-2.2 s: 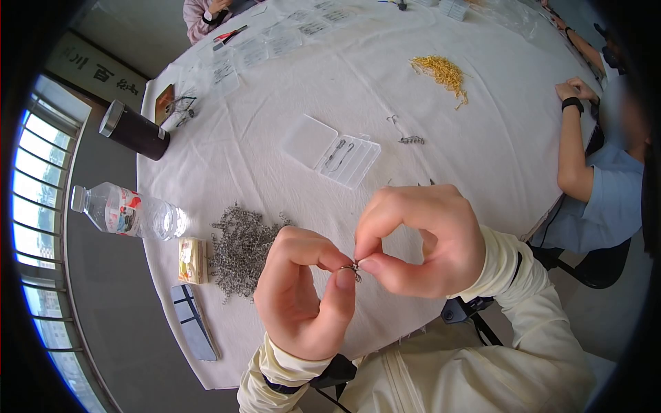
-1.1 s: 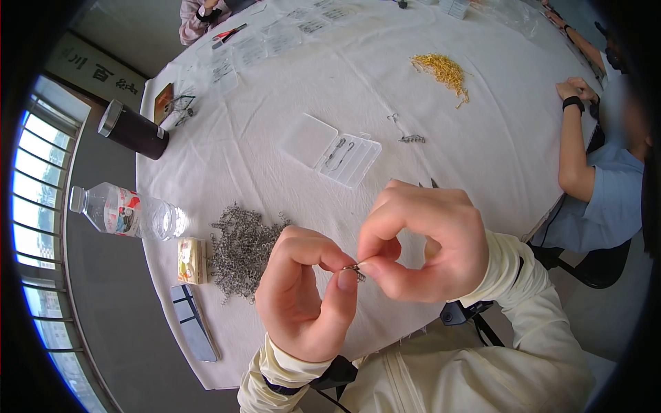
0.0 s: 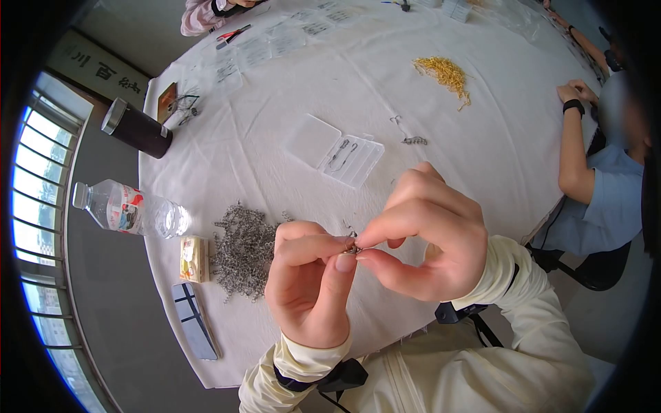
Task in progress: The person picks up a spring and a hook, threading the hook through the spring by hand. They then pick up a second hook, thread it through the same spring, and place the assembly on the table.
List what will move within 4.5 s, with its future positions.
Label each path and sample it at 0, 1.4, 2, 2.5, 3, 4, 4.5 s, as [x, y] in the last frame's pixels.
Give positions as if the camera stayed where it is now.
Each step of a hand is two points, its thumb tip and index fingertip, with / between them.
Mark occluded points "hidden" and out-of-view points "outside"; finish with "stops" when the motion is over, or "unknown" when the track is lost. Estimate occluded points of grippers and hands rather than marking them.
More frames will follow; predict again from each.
dark fishing hook: [352, 234] [361, 235] [345, 224] [345, 223] [348, 227] [366, 233] [362, 231]
small gold hook: [366, 249] hidden hidden [344, 243] [344, 249] hidden hidden
left hand: [349, 255]/[339, 245] [349, 245]/[348, 244] [328, 240]/[334, 243] [328, 243]/[332, 247] [338, 249]/[333, 252] stops
right hand: [370, 250]/[372, 244] [384, 246]/[383, 245] [364, 245]/[365, 233] [370, 242]/[363, 232] [378, 239]/[359, 233] [389, 250]/[376, 242] [390, 242]/[378, 236]

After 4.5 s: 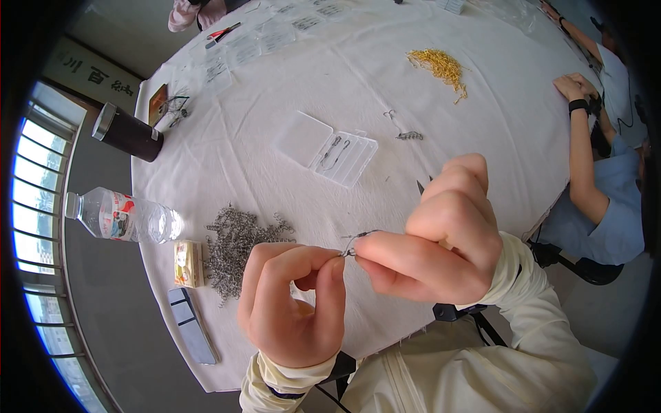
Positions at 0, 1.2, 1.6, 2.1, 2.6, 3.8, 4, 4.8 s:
dark fishing hook: [355, 236] [354, 235] [350, 229] [348, 234] [346, 236] [355, 239] [340, 232] [346, 237]
left hand: [332, 255]/[324, 257] [327, 252]/[326, 252] [331, 253]/[324, 257] [334, 259]/[324, 263] [338, 260]/[328, 265] [344, 261]/[332, 267] [332, 258]/[325, 263] [330, 259]/[319, 259]
right hand: [386, 246]/[372, 243] [383, 248]/[368, 240] [386, 239]/[367, 237] [381, 248]/[368, 246] [381, 248]/[371, 248] [377, 256]/[377, 250] [374, 261]/[367, 245] [375, 255]/[368, 244]

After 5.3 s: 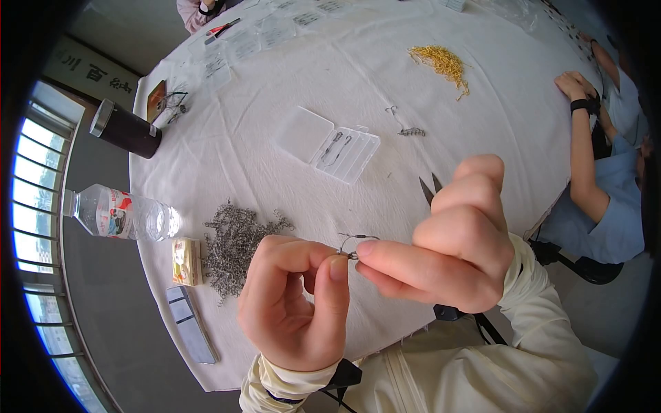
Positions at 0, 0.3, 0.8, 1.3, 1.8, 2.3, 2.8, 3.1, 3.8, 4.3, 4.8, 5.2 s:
left hand: [336, 256]/[325, 260] [335, 255]/[325, 257] [336, 253]/[324, 258] [337, 254]/[324, 255] [345, 265]/[327, 258] [341, 268]/[325, 257] [343, 268]/[326, 260] [345, 266]/[323, 262] [343, 261]/[327, 261] [334, 253]/[323, 254] [331, 253]/[325, 251] [325, 256]/[317, 252]
right hand: [377, 259]/[373, 252] [377, 261]/[376, 251] [377, 259]/[375, 249] [376, 255]/[373, 247] [378, 253]/[373, 247] [371, 257]/[370, 248] [373, 255]/[375, 247] [371, 261]/[374, 246] [370, 262]/[378, 246] [369, 257]/[375, 244] [365, 258]/[374, 239] [363, 259]/[368, 238]

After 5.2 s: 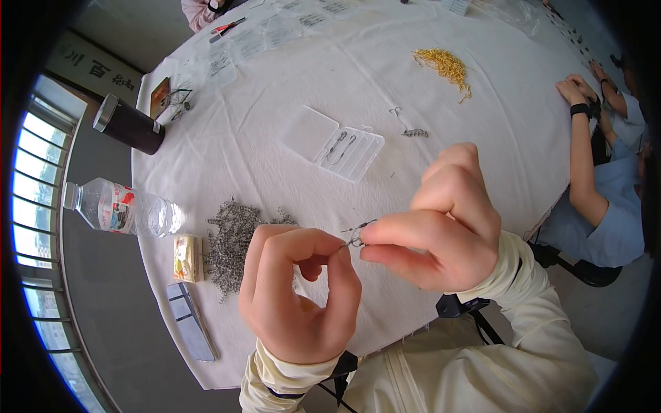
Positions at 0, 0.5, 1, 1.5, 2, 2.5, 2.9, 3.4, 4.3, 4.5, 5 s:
small metal coil spring: [356, 243] [350, 239] [349, 243] [369, 243] [362, 249] [367, 254] [366, 252] [364, 259] [367, 262] [369, 264] [371, 266]
dark fishing hook: [357, 228] [357, 227] [366, 243] [374, 259] hidden hidden hidden hidden hidden hidden hidden
small gold hook: [346, 245] [342, 243] [360, 243] [377, 236] [369, 244] [376, 247] [377, 248] [374, 251] stops
left hand: [332, 251]/[325, 246] [337, 247]/[326, 238] [342, 253]/[334, 240] [363, 256]/[351, 238] [352, 258]/[341, 245] [353, 256]/[344, 248] [354, 257]/[345, 249] [351, 261]/[340, 250] [359, 266]/[337, 264] [360, 264]/[339, 262] [355, 261]/[341, 248]
right hand: [369, 254]/[376, 232] [382, 254]/[381, 233] [390, 234]/[381, 232] [396, 236]/[400, 233] [387, 245]/[389, 239] [393, 248]/[399, 244] [391, 248]/[397, 244] [391, 253]/[397, 245] stops

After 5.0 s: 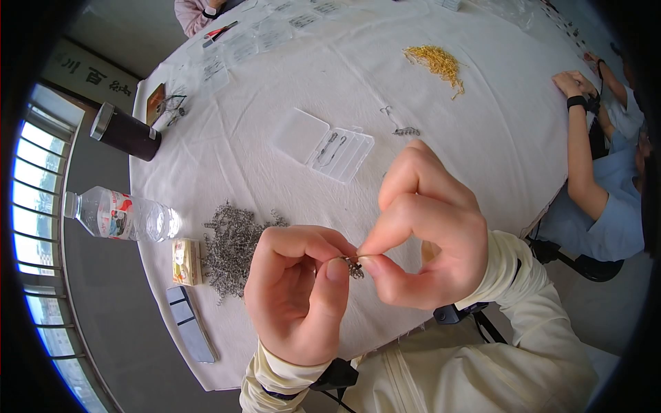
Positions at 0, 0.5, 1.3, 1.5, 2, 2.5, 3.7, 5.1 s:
small metal coil spring: [354, 269] [349, 255] [345, 256] [345, 256] [347, 253] [344, 253] [349, 255] [352, 258]
small gold hook: [359, 257] [362, 253] [358, 255] [359, 255] [357, 252] [350, 245] [353, 249] [360, 254]
left hand: [339, 265]/[325, 251] [349, 261]/[339, 243] [345, 261]/[330, 250] [345, 262]/[331, 249] [346, 261]/[332, 248] [342, 264]/[328, 251] [349, 266]/[335, 255] [352, 267]/[343, 255]
right hand: [379, 256]/[381, 251] [380, 253]/[385, 249] [379, 254]/[377, 250] [378, 255]/[376, 251] [370, 258]/[374, 253] [375, 252]/[361, 235] [368, 249]/[367, 245] [377, 249]/[379, 243]

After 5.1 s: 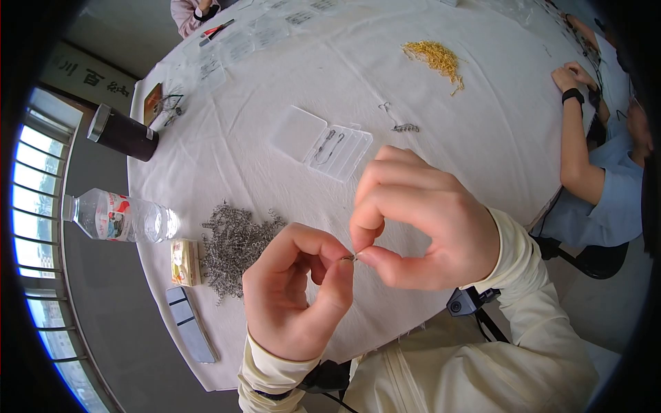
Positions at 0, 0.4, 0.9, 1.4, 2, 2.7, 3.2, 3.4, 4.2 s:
small metal coil spring: [349, 258] [351, 264] [350, 263] [350, 261] [349, 261] [335, 240] [326, 226] [307, 209] [325, 239]
dark fishing hook: hidden [357, 269] [359, 272] [360, 273] [354, 269] [330, 247] [316, 234] [311, 230] [337, 259]
small gold hook: [357, 255] [358, 259] [355, 258] [354, 254] [355, 256] [349, 256] [375, 169] hidden hidden
left hand: [349, 268]/[340, 256] [350, 271]/[341, 259] [350, 271]/[342, 257] [349, 270]/[344, 257] [349, 270]/[338, 260] [347, 262]/[333, 254] [317, 232]/[318, 225] [300, 218]/[301, 211] [321, 250]/[316, 234]
right hand: [375, 249]/[376, 244] [373, 256]/[378, 249] [367, 261]/[367, 256] [369, 259]/[367, 256] [368, 256]/[373, 249] [369, 248]/[369, 245] [386, 172]/[387, 174] [378, 174]/[383, 178] [375, 210]/[362, 213]

